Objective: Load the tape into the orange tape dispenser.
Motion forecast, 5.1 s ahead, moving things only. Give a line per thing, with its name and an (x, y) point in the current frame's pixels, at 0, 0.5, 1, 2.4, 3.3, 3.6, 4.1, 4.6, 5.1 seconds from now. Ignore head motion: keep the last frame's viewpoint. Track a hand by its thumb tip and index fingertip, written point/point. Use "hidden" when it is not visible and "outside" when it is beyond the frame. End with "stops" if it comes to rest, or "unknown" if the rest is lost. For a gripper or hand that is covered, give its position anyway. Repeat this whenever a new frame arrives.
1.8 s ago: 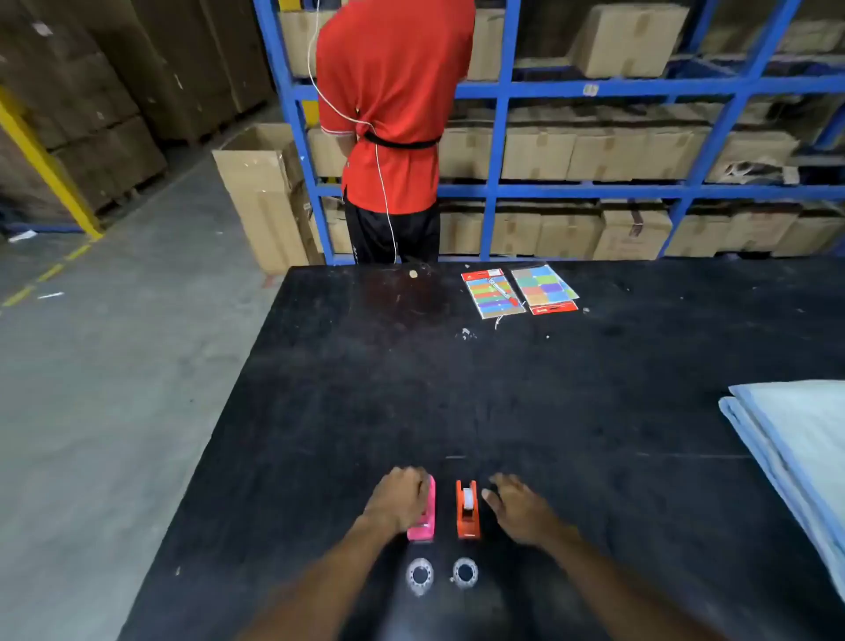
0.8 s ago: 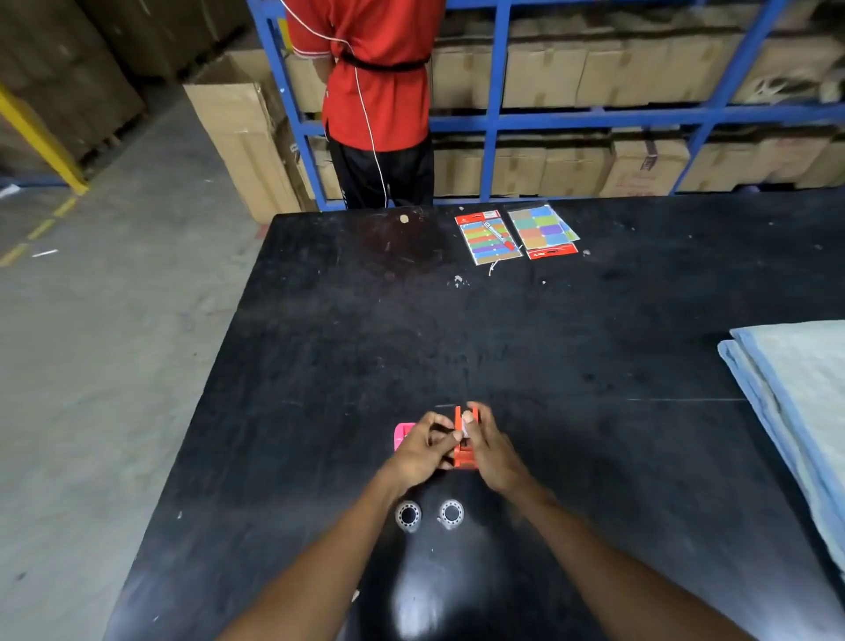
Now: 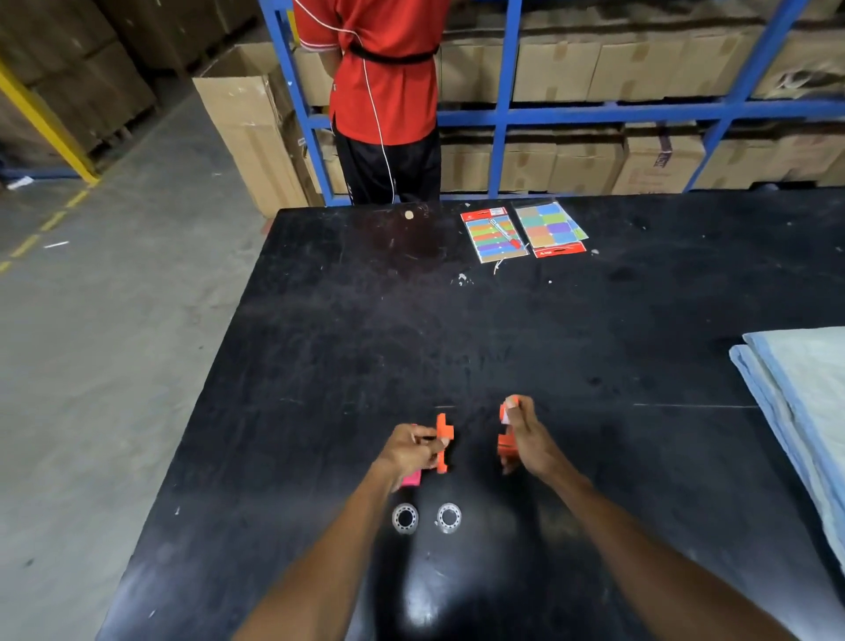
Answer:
orange tape dispenser body: (507, 434) (484, 441) (490, 452) (518, 449) (506, 467) (505, 482) (482, 483) (488, 460) (496, 449)
orange dispenser side cover: (444, 441) (442, 446) (447, 461) (436, 468) (436, 468) (436, 468) (436, 468) (436, 468) (448, 444)
clear tape roll: (504, 414) (479, 423) (485, 432) (492, 500) (490, 506) stops
clear tape roll: (449, 517) (449, 517) (449, 517) hidden (448, 517) (469, 496) (465, 469) (483, 440) (492, 433)
left hand: (448, 443)/(448, 443) (449, 457)/(436, 455) (452, 436)/(439, 443) (493, 504)/(492, 487) (447, 525)/(458, 498) (475, 515)/(471, 510) (468, 464)/(469, 472) (464, 422)/(465, 453) (435, 457)/(438, 448)
right hand: (505, 401)/(506, 414) (482, 407)/(475, 415) (487, 417)/(480, 421) (517, 430)/(513, 405) (504, 446)/(495, 422) (502, 460)/(492, 436) (485, 457)/(468, 443) (494, 437)/(474, 423) (499, 422)/(486, 411)

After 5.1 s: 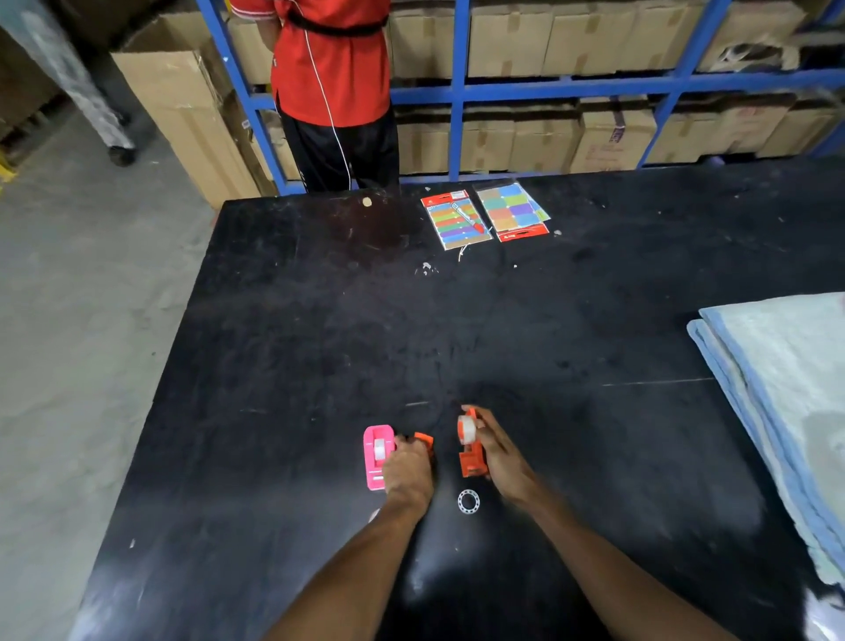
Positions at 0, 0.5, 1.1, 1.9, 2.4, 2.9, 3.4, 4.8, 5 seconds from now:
orange tape dispenser body: (471, 447) (473, 435) (446, 452) (415, 459) (407, 460) (406, 464) (399, 456) (414, 431) (418, 435)
orange dispenser side cover: (422, 444) (444, 428) (429, 449) (395, 457) (389, 458) (390, 463) (382, 456) (399, 431) (404, 434)
clear tape roll: (466, 430) (465, 419) (441, 429) (409, 434) (405, 437) (403, 439) (396, 431) (408, 410) (412, 414)
left hand: (409, 459)/(413, 447) (449, 427)/(449, 421) (438, 441)/(435, 420) (403, 452)/(405, 429) (398, 449)/(403, 428) (399, 451)/(400, 426) (395, 442)/(399, 423) (402, 426)/(407, 407) (409, 431)/(410, 414)
right hand: (472, 419)/(459, 408) (472, 411)/(458, 401) (450, 420)/(435, 411) (419, 421)/(399, 402) (405, 461)/(399, 423) (398, 434)/(396, 424) (400, 459)/(400, 457) (432, 438)/(426, 419) (431, 441)/(425, 427)

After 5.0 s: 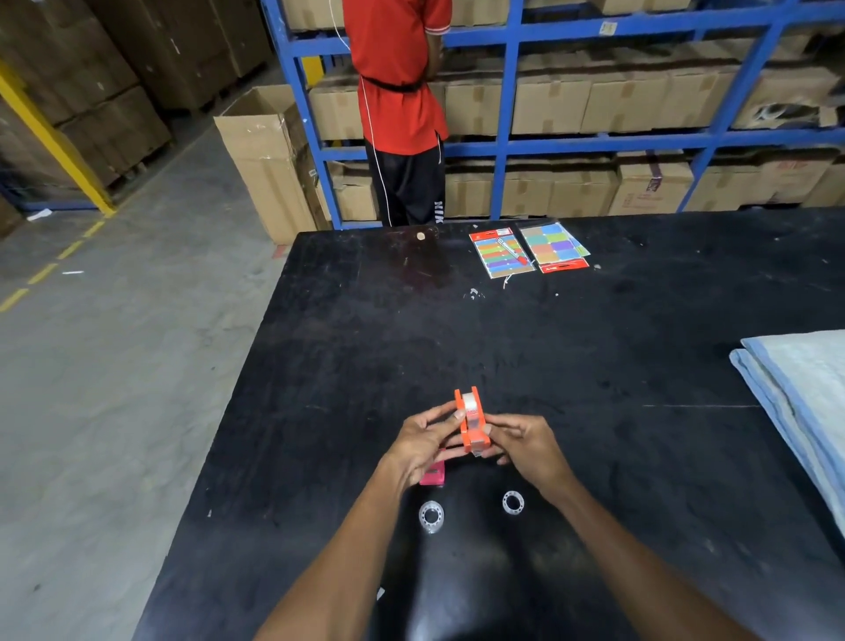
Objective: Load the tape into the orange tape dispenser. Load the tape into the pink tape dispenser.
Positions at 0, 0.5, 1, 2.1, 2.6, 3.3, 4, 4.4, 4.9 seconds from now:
orange tape dispenser body: (474, 422) (479, 443) (476, 452) hidden (475, 447) stops
orange dispenser side cover: (462, 419) (469, 439) (467, 446) hidden hidden hidden (453, 451) stops
clear tape roll: (469, 404) (475, 431) (474, 442) hidden hidden hidden (471, 441) stops
clear tape roll: (430, 515) (430, 515) (430, 515) (430, 515) (430, 515) (430, 515) (430, 515) (430, 515) (414, 498)
clear tape roll: hidden hidden (429, 444) (431, 447) (434, 444) (431, 438) (444, 477) (460, 526) (461, 526)
small clear spool hub: hidden hidden hidden hidden hidden hidden (400, 464) (388, 497) (377, 489)
left hand: (466, 416)/(465, 405) (468, 444)/(472, 443) (460, 456)/(468, 457) (424, 489)/(415, 423) (428, 477)/(422, 425) (398, 451)/(406, 425) (404, 468)/(405, 461) (393, 501)/(391, 490) (379, 493)/(380, 482)
right hand: (485, 428)/(479, 417) (488, 453)/(482, 442) (482, 459)/(475, 449) (429, 448)/(424, 436) (434, 445)/(434, 438) (435, 442)/(428, 436) (444, 484)/(444, 475) (455, 542)/(458, 507) (410, 516)/(410, 493)

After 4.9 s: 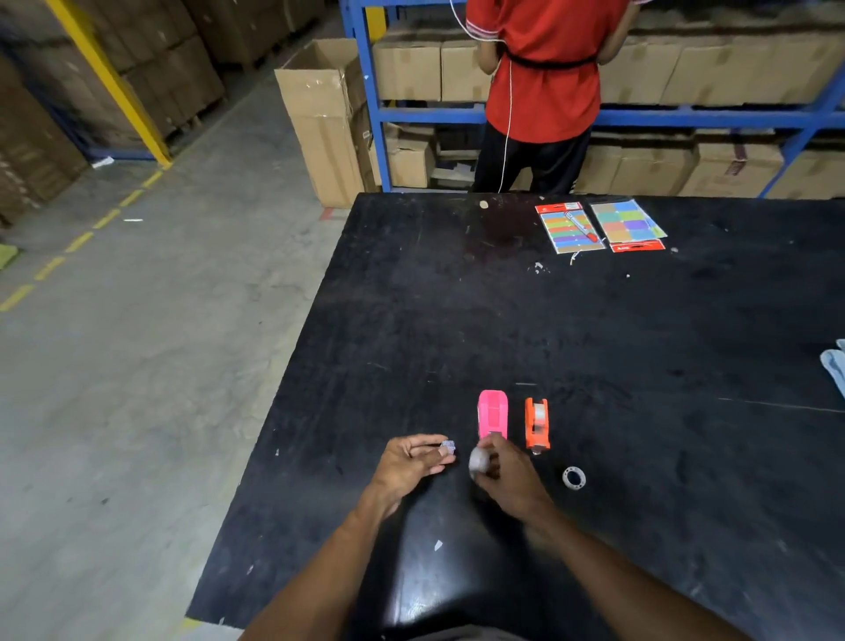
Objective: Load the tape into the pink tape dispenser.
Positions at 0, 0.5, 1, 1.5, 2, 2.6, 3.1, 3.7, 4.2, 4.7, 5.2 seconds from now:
clear tape roll: (479, 461) (488, 442) (481, 440) (493, 437) (496, 406) stops
small clear spool hub: (448, 448) (474, 441) (474, 442) (489, 438) hidden hidden hidden hidden hidden hidden hidden
left hand: (451, 452)/(450, 442) (480, 447)/(480, 434) (471, 446)/(474, 438) (481, 448)/(485, 442) (484, 430)/(476, 397) (494, 440)/(486, 389) (491, 444)/(485, 390) (495, 443)/(488, 390) (487, 446)/(486, 393) stops
right hand: (476, 477)/(478, 455) (489, 461)/(490, 434) (479, 458)/(480, 432) (495, 454)/(495, 431) (497, 410)/(496, 396) (496, 403)/(493, 400) (493, 422)/(492, 403) (496, 416)/(493, 405) (497, 400)/(494, 404) (500, 403)/(498, 405) (494, 408)/(494, 399)

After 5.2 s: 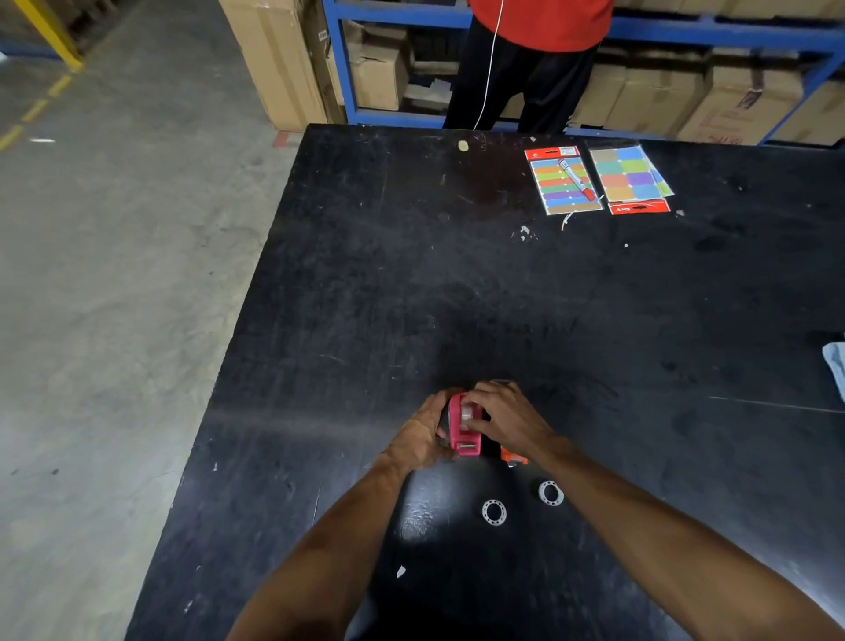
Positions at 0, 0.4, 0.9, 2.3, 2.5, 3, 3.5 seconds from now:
clear tape roll: (551, 493) (551, 493) hidden (552, 496) (552, 502) (479, 461) hidden
clear tape roll: (494, 511) (494, 511) (494, 511) (494, 511) (495, 513) (407, 440) (388, 429)
left hand: (458, 459)/(460, 395) (458, 460)/(459, 396) (460, 463)/(463, 395) (462, 502)/(475, 471) (499, 542)/(501, 499) (409, 456)/(410, 435) (379, 433)/(389, 415)
right hand: (466, 421)/(467, 408) (471, 412)/(466, 412) (472, 440)/(470, 447) (545, 515)/(553, 476) (548, 523)/(545, 487) (485, 469)/(484, 448) (431, 436)/(428, 418)

